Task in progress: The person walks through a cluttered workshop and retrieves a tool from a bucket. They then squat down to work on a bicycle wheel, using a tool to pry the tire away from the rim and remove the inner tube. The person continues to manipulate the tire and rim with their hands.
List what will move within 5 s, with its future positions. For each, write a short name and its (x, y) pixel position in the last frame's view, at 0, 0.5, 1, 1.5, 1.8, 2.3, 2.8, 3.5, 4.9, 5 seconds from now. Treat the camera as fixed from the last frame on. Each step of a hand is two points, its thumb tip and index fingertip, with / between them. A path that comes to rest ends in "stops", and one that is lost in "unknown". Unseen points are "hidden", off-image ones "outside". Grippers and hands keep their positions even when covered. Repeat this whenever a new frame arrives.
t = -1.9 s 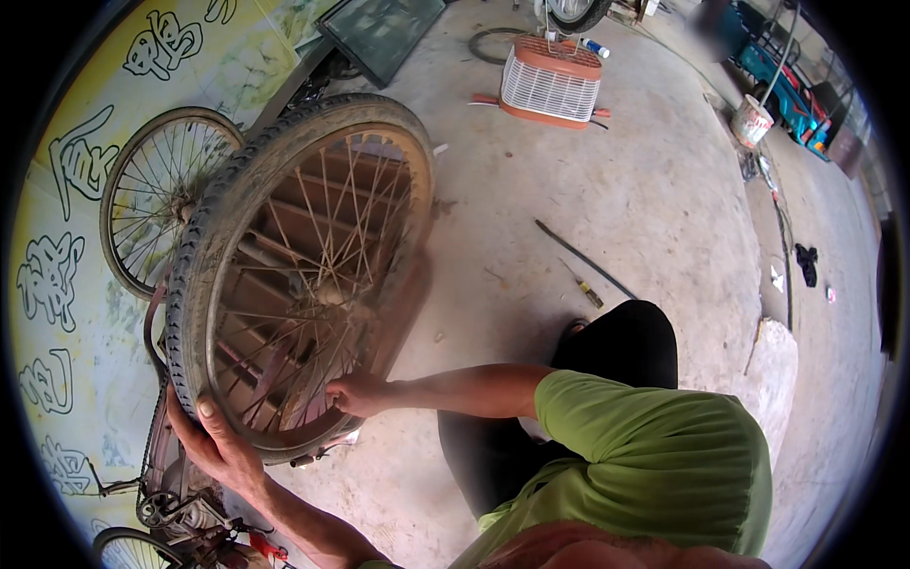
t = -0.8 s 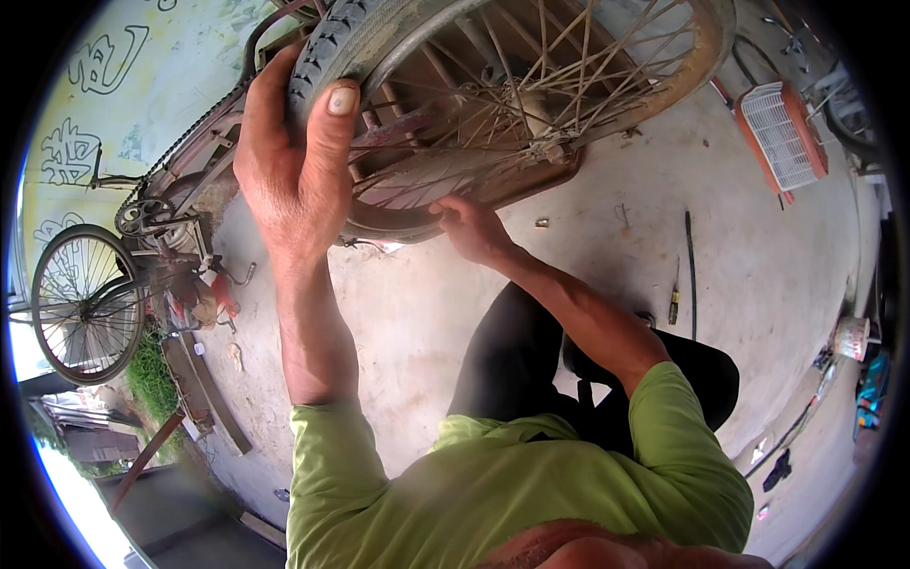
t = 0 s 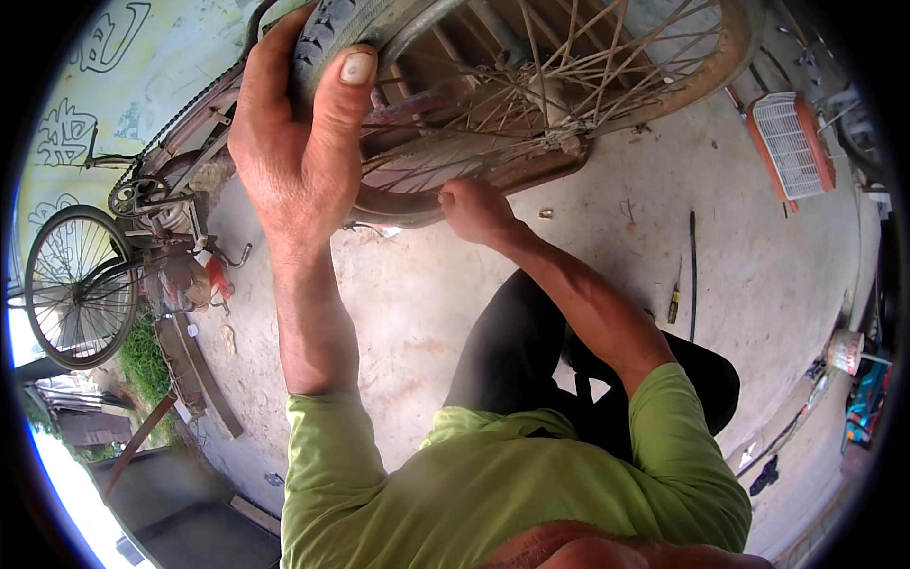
large spoked wheel with knobby tire: (512, 78) (519, 78) (559, 67) (563, 56) (569, 57) (567, 57) (562, 58) (553, 59) (592, 63) (594, 63)
left hand: (350, 50)/(301, 20) (350, 48)/(304, 18) (345, 49)/(305, 21) (317, 65)/(272, 38) (327, 62)/(274, 34) (343, 72)/(271, 41) (336, 73)/(261, 52) (309, 88)/(260, 73) (363, 59)/(300, 38) (368, 59)/(305, 36)
right hand: (445, 196)/(449, 202) (443, 199)/(449, 203) (446, 200)/(446, 200) (436, 207)/(436, 204) (438, 205)/(441, 204) (437, 206)/(436, 203) (432, 208)/(433, 205) (426, 210)/(428, 206) (443, 204)/(443, 199) (447, 203)/(446, 198)

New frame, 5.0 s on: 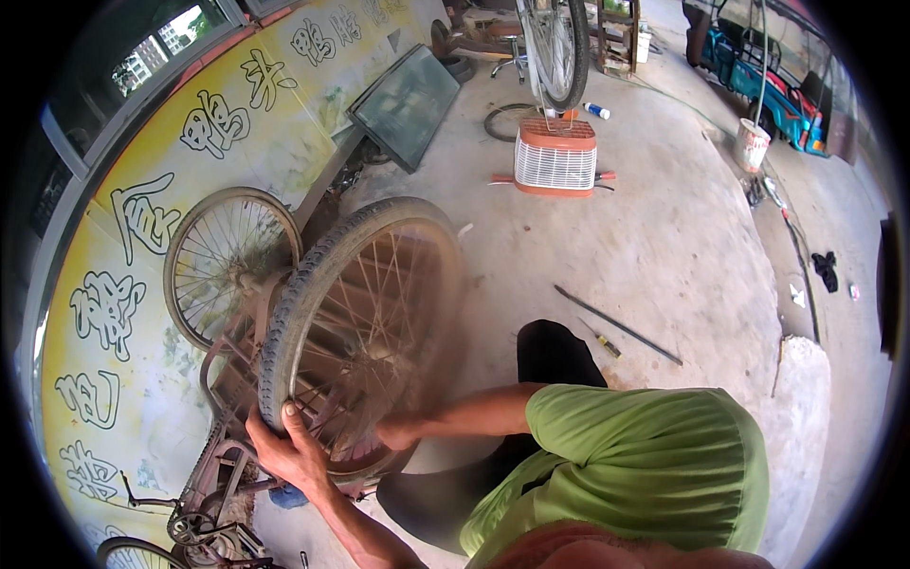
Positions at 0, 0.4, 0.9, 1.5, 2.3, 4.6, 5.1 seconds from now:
large spoked wheel with knobby tire: (361, 336) (360, 336) (357, 339) (358, 340) (357, 339) (351, 372) (340, 372)
small thin metal wrench: hidden hidden hidden hidden hidden (472, 425) (443, 425)
left hand: (287, 407)/(257, 405) (287, 417)/(259, 416) (285, 422)/(261, 421) (286, 420)/(260, 420) (286, 420)/(260, 420) (284, 434)/(260, 431) (290, 427)/(267, 429)
right hand: (400, 442)/(398, 440) (403, 439)/(401, 437) (404, 440)/(401, 437) (398, 440)/(399, 439) (403, 442)/(399, 440) (474, 426)/(465, 416) (304, 326)/(271, 290)

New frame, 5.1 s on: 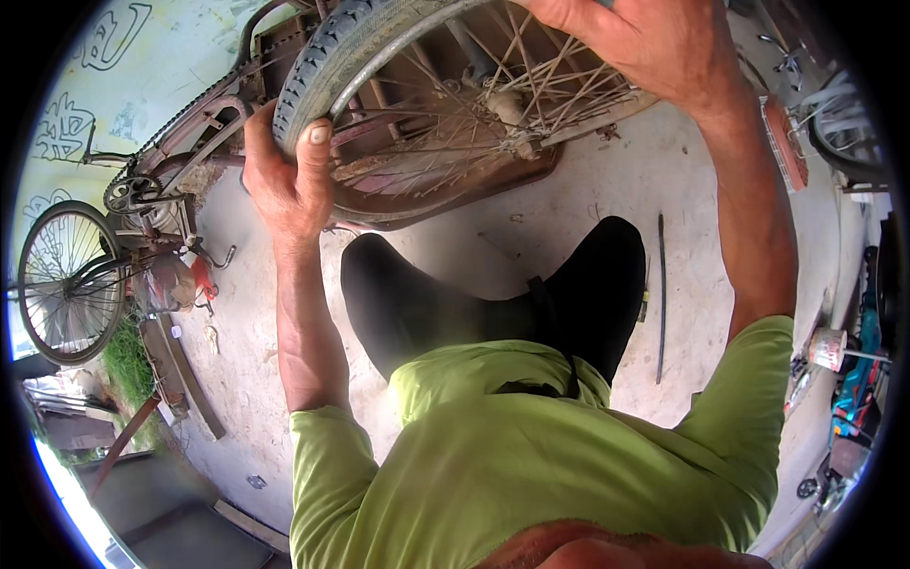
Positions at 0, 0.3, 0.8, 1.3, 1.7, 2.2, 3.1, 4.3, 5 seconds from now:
large spoked wheel with knobby tire: (486, 97) (491, 81) (485, 61) (510, 77) (494, 98) (457, 108) (457, 118) stops
small thin metal wrench: (496, 240) (496, 240) (496, 240) (496, 240) (496, 240) (494, 246) (451, 201) (444, 191) (442, 191)
left hand: (326, 118)/(288, 103) (353, 80)/(299, 55) (385, 53)/(317, 41) (381, 55)/(317, 36) (372, 59)/(301, 41) (254, 179)/(270, 145) (248, 197)/(269, 160) (248, 207)/(285, 154) (242, 210)/(268, 155)
right hand: outside outside outside outside (521, 183)/(521, 155) (506, 258)/(510, 252) (471, 209)/(457, 200) (460, 188)/(458, 185) (460, 190)/(456, 187)

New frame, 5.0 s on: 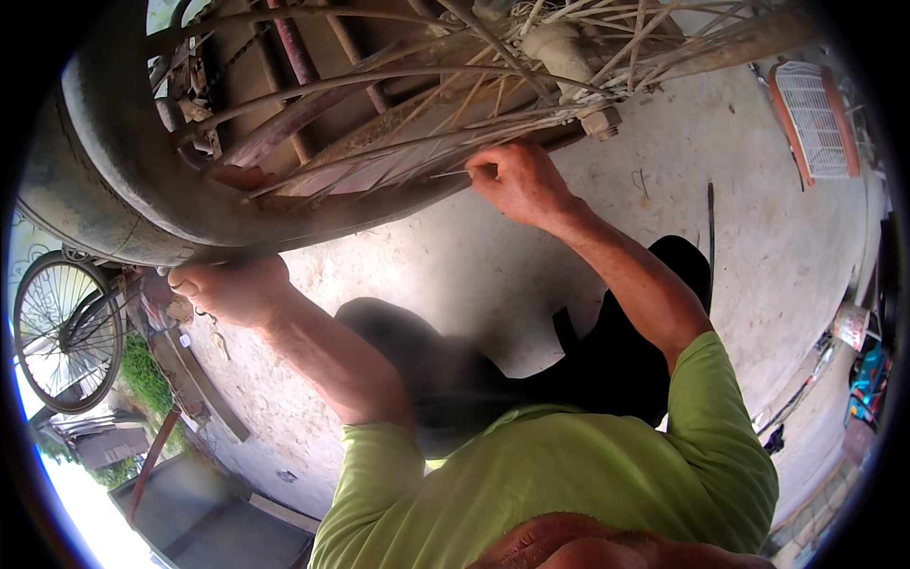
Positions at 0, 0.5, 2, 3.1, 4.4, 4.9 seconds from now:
small thin metal wrench: (454, 172) (453, 185) (442, 179) (442, 198) (439, 175) (438, 174)
left hand: (158, 289)/(188, 182) (161, 282)/(189, 179) (152, 285)/(200, 182) (161, 263)/(195, 175) (155, 281)/(197, 173) (181, 210)/(226, 167)
right hand: (478, 170)/(473, 165) (486, 194)/(468, 179) (480, 185)/(457, 173) (472, 195)/(452, 188) (464, 161)/(455, 168) (463, 158)/(452, 165)

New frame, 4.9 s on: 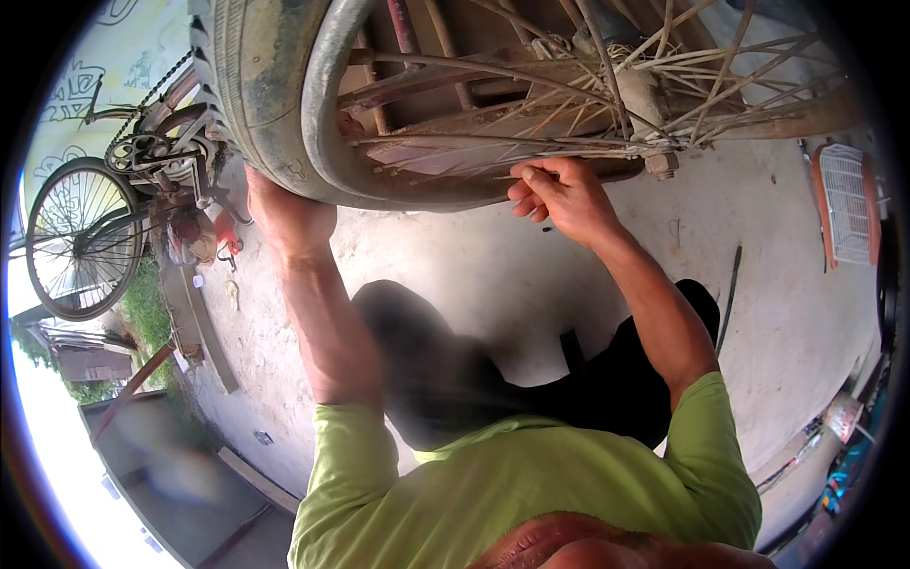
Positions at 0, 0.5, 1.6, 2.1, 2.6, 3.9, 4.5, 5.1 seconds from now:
large spoked wheel with knobby tire: (555, 85) (565, 65) (529, 38) (572, 43) (615, 45) (493, 22) (594, 30) outside
small thin metal wrench: (500, 178) (500, 180) hidden hidden (553, 258) hidden hidden hidden
left hand: (257, 143)/(310, 117) (274, 203)/(282, 133) (288, 165)/(247, 161) (282, 191)/(272, 145) (318, 169)/(314, 133) (336, 99)/(314, 103) (346, 85)/(285, 61) (342, 62)/(294, 63)
right hand: (528, 169)/(515, 174) (525, 171)/(515, 176) (515, 174)/(502, 181) (522, 200)/(510, 200) (563, 287)/(561, 266) (354, 30)/outside (350, 44)/outside unknown

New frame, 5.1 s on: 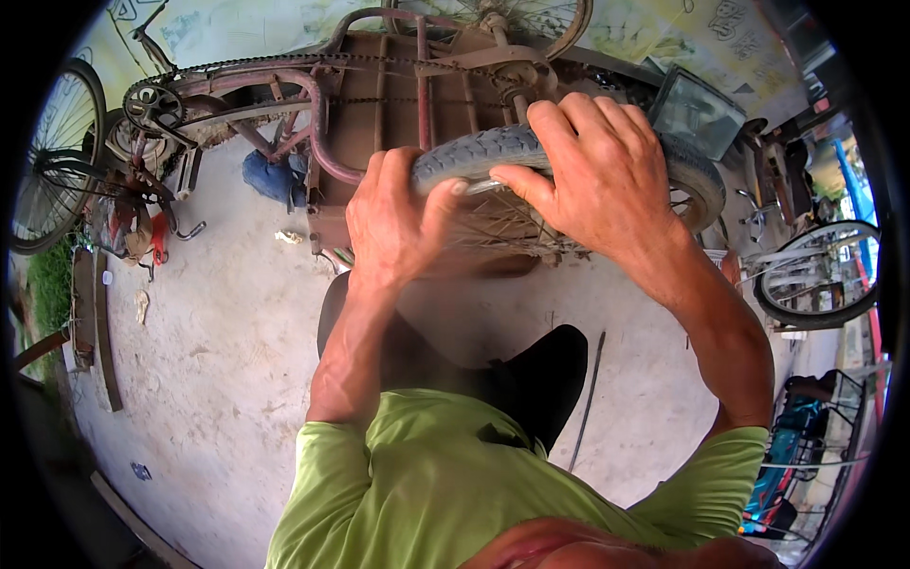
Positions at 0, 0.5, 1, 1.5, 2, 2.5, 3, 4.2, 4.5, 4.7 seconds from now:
large spoked wheel with knobby tire: (555, 196) (580, 206) (582, 218) (600, 210) (591, 217) (577, 210) (620, 249) (605, 221) (597, 210) (595, 210)
left hand: (462, 182)/(418, 157) (477, 176)/(436, 156) (431, 183)/(383, 146) (471, 164)/(407, 118) (474, 153)/(391, 108) (415, 189)/(366, 140) (686, 179)/(692, 132) (518, 165)/(468, 132) (507, 155)/(453, 137) (498, 151)/(446, 139)
right hand: (513, 175)/(553, 139) (524, 176)/(572, 146) (520, 177)/(569, 125) (517, 166)/(579, 130) (518, 161)/(574, 123) (535, 161)/(582, 115) (692, 207)/(700, 193) (581, 160)/(625, 126) (569, 151)/(616, 126) (557, 149)/(601, 123)

